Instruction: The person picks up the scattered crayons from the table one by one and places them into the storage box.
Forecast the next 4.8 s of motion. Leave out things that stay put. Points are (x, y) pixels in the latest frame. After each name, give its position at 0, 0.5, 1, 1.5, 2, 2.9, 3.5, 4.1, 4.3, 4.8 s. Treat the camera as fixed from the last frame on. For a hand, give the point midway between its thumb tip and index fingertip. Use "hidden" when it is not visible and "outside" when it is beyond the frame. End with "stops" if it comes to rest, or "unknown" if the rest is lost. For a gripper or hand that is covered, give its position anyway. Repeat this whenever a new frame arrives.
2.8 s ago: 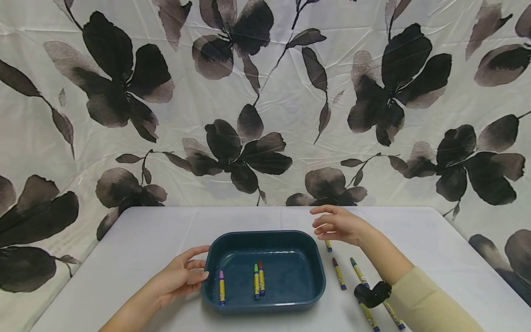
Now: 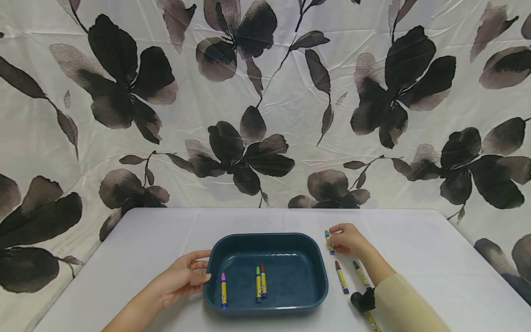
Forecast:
teal-tipped crayon with yellow wrapper: (329, 243) (329, 242) (329, 240) (326, 234) (324, 231) (317, 229) (311, 230) (302, 233) (300, 234) (293, 239)
right hand: (320, 236) (317, 237) (316, 234) (316, 229) (313, 225) (307, 223) (301, 223) (292, 225) (289, 226) (283, 231)

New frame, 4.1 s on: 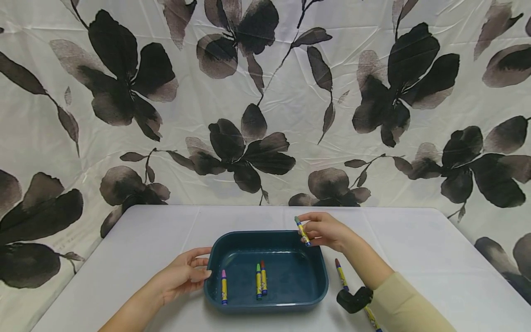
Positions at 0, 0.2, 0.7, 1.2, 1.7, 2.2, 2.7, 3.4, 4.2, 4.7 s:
teal-tipped crayon with yellow wrapper: (303, 231) (300, 232) (294, 237) (287, 244) (285, 250) (282, 257) (279, 264) (267, 272) stops
right hand: (293, 223) (290, 225) (283, 229) (276, 236) (275, 241) (271, 248) (269, 256) (268, 253) (278, 241) (285, 235)

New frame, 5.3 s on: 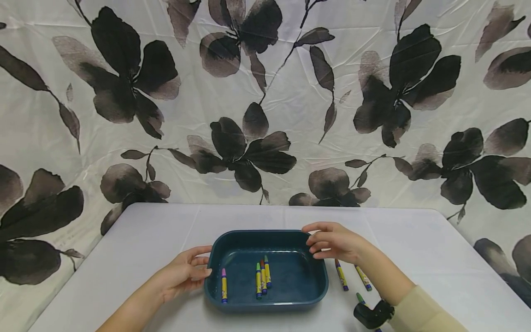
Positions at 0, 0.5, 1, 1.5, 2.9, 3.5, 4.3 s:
right hand: (298, 235) (308, 234) (321, 233) (334, 234) (363, 246) (368, 256) (367, 262)

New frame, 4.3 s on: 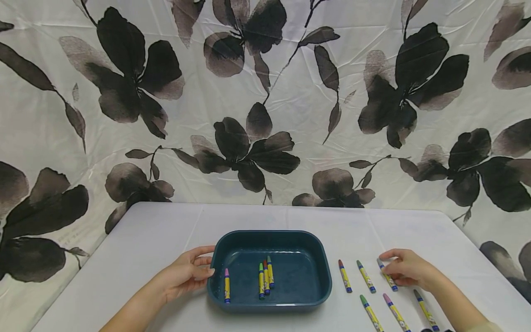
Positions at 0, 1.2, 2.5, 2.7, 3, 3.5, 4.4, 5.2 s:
gray-blue-tipped crayon with yellow wrapper: (387, 274) (373, 263) (341, 242) (336, 239) (329, 239) (319, 239) (299, 245) (282, 262)
right hand: (372, 264) (358, 252) (328, 231) (323, 229) (317, 228) (307, 228) (287, 233) (270, 251)

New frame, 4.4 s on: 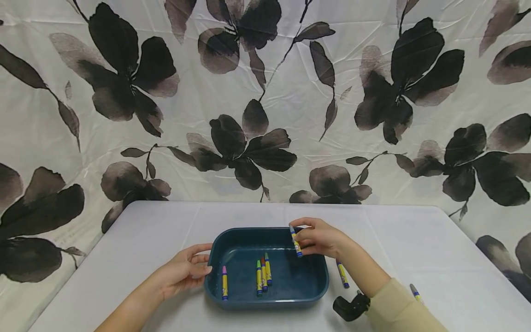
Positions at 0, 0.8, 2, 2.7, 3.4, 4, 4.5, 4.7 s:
gray-blue-tipped crayon with yellow wrapper: (295, 242) (279, 260) (278, 267) stops
right hand: (284, 230) (268, 248) (275, 239) (297, 228) (318, 228) (340, 236) (350, 245) (351, 251)

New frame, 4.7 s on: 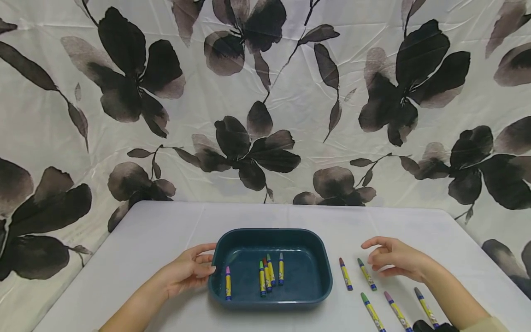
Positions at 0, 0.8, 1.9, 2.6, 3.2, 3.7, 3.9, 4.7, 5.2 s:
green-tipped crayon with yellow wrapper: (367, 274) (366, 275) (358, 266) (341, 240) (320, 238) (307, 247) (302, 250) (287, 258) (284, 258)
right hand: (355, 252) (355, 268) (345, 261) (329, 236) (310, 233) (296, 239) (290, 241) (277, 248) (274, 249)

